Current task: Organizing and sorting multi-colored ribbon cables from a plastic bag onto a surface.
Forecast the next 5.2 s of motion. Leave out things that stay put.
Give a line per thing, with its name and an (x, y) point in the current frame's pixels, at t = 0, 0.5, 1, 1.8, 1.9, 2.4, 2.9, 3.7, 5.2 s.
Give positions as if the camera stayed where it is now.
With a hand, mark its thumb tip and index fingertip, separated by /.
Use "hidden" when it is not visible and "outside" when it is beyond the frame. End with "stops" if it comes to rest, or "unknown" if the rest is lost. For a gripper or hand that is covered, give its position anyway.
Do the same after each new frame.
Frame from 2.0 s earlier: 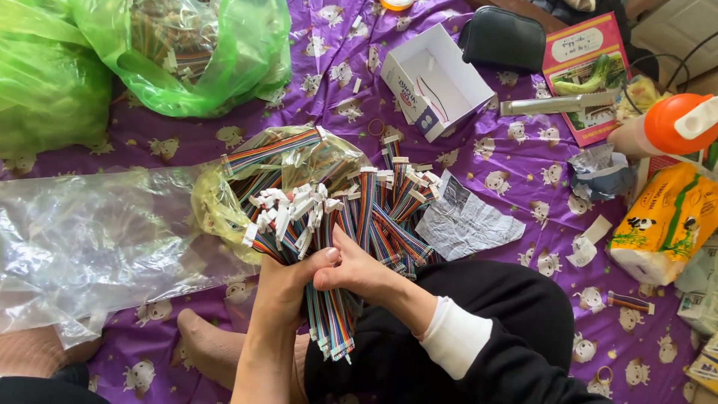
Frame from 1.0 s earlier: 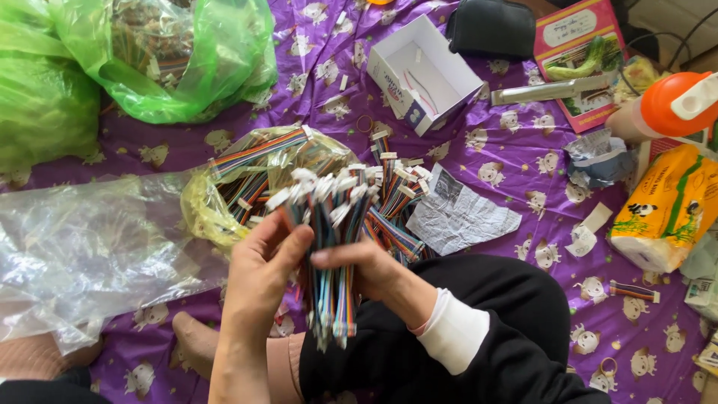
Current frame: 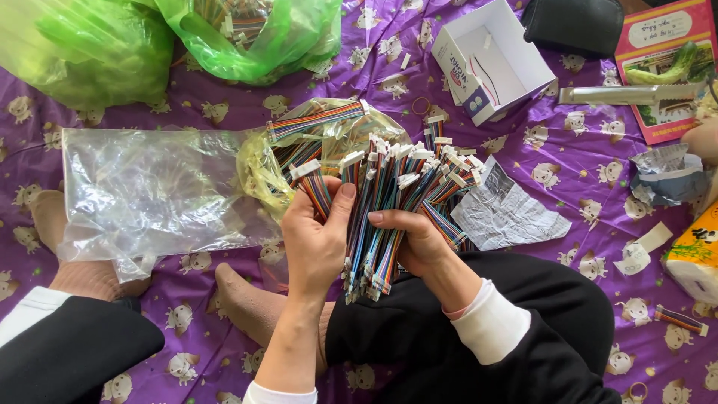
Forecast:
bundle of multi-colored ribbon cables: (372, 215) (371, 220) (376, 222) (379, 224) (380, 227) (377, 234) (385, 221) (392, 216) (373, 222)
left hand: (348, 189)/(345, 192) (362, 192)/(343, 190) (355, 191)/(367, 190) (287, 194)/(326, 184) (333, 184)/(341, 174) (332, 184)/(348, 181) (386, 209)/(372, 176) (322, 188)/(317, 189) (346, 190)/(352, 192)
right hand: (376, 231)/(375, 194) (376, 237)/(370, 197) (383, 229)/(373, 198) (383, 228)/(370, 195) (384, 233)/(373, 198) (372, 251)/(360, 209) (386, 234)/(378, 205) (402, 225)/(395, 193) (373, 229)/(381, 200)

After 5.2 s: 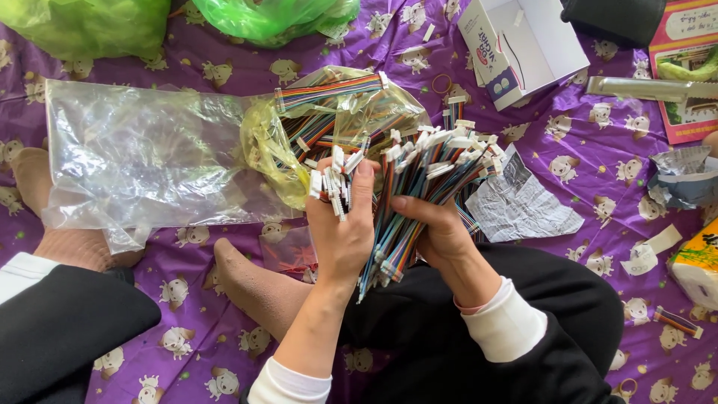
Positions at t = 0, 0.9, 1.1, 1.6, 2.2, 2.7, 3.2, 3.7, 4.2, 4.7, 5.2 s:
left hand: (369, 165)/(374, 168) (361, 167)/(357, 165) (403, 191)/(384, 170) (387, 177)/(384, 162) (399, 181)/(383, 149) (406, 187)/(356, 145) (366, 178)/(331, 150) (403, 191)/(348, 139) (371, 180)/(330, 153) (394, 188)/(343, 142) (391, 183)/(342, 145)
right hand: (390, 209)/(400, 178) (416, 198)/(419, 170) (407, 209)/(412, 179) (420, 205)/(411, 173) (424, 200)/(416, 181) (397, 215)/(398, 184) (403, 202)/(402, 180) (399, 211)/(402, 189) (404, 193)/(398, 174) (390, 209)/(397, 186) (403, 208)/(404, 180)

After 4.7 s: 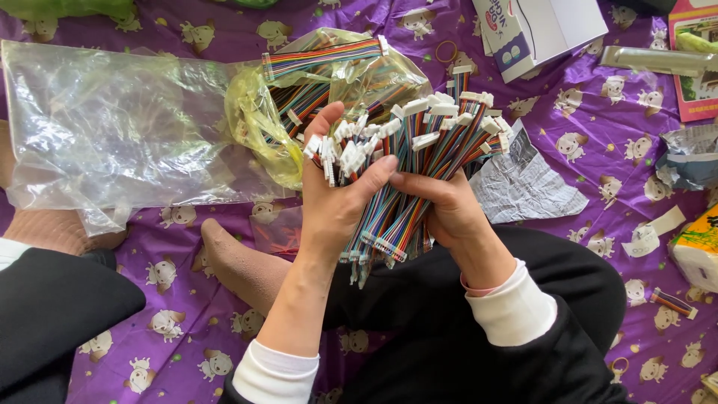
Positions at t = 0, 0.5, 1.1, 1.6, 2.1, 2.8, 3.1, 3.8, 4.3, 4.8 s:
left hand: (398, 161)/(341, 105) (396, 155)/(340, 108) (408, 167)/(352, 110) (385, 160)/(340, 118) (408, 162)/(350, 112) (375, 154)/(324, 120) (379, 158)/(329, 119) (377, 157)/(333, 107) (371, 152)/(320, 110) (392, 156)/(329, 107)
right hand: (391, 184)/(400, 158) (405, 182)/(407, 151) (407, 190)/(407, 153) (415, 190)/(413, 149) (405, 195)/(404, 158) (411, 169)/(407, 140) (407, 167)/(409, 150) (406, 170)/(394, 139) (403, 173)/(409, 148) (394, 174)/(403, 152)

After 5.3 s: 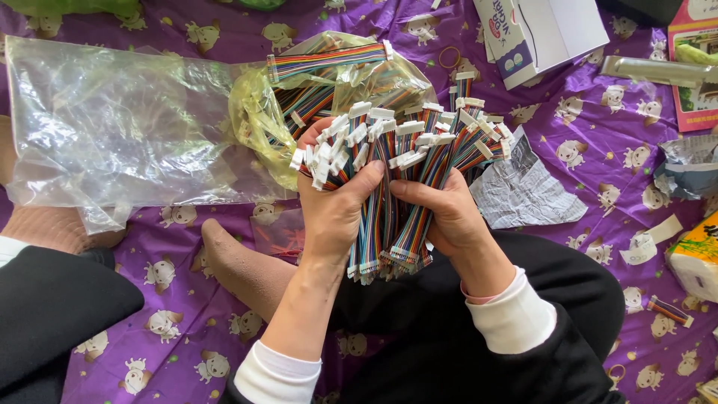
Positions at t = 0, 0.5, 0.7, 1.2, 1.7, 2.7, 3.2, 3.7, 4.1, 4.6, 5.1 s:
bundle of multi-colored ribbon cables: (381, 189) (387, 179) (387, 184) (379, 189) (376, 196) (374, 178) (370, 178) (379, 177) (387, 174) (391, 173) (394, 175)
left hand: (388, 166)/(333, 122) (397, 162)/(344, 113) (408, 162)/(347, 109) (392, 169)/(341, 120) (373, 183)/(338, 136) (369, 167)/(334, 125) (371, 165)/(320, 115) (381, 169)/(340, 110) (393, 159)/(353, 121) (387, 161)/(347, 107) (397, 161)/(337, 102)
right hand: (393, 192)/(401, 167) (399, 172)/(410, 148) (393, 173)/(404, 155) (385, 180)/(398, 162) (384, 179)/(398, 167) (392, 154)/(403, 146) (388, 165)/(399, 145) (381, 167)/(402, 147) (379, 166)/(405, 143) (410, 168)/(415, 142) (396, 173)/(413, 151)

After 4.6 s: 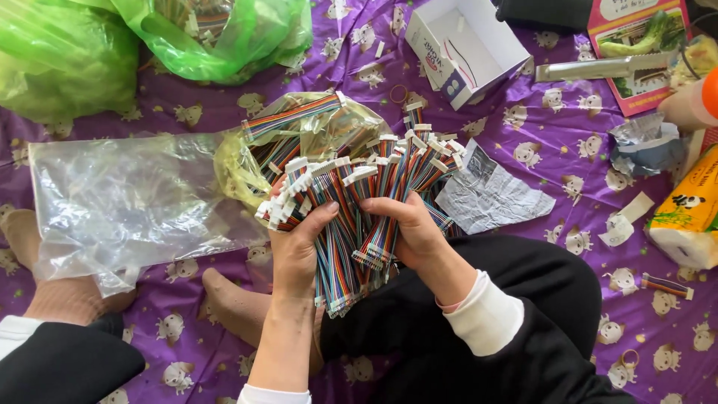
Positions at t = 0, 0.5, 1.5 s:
left hand: (339, 210)/(300, 173) (343, 209)/(290, 171) (327, 228)/(292, 168)
right hand: (364, 212)/(368, 189) (348, 219)/(359, 198) (354, 235)/(352, 214)

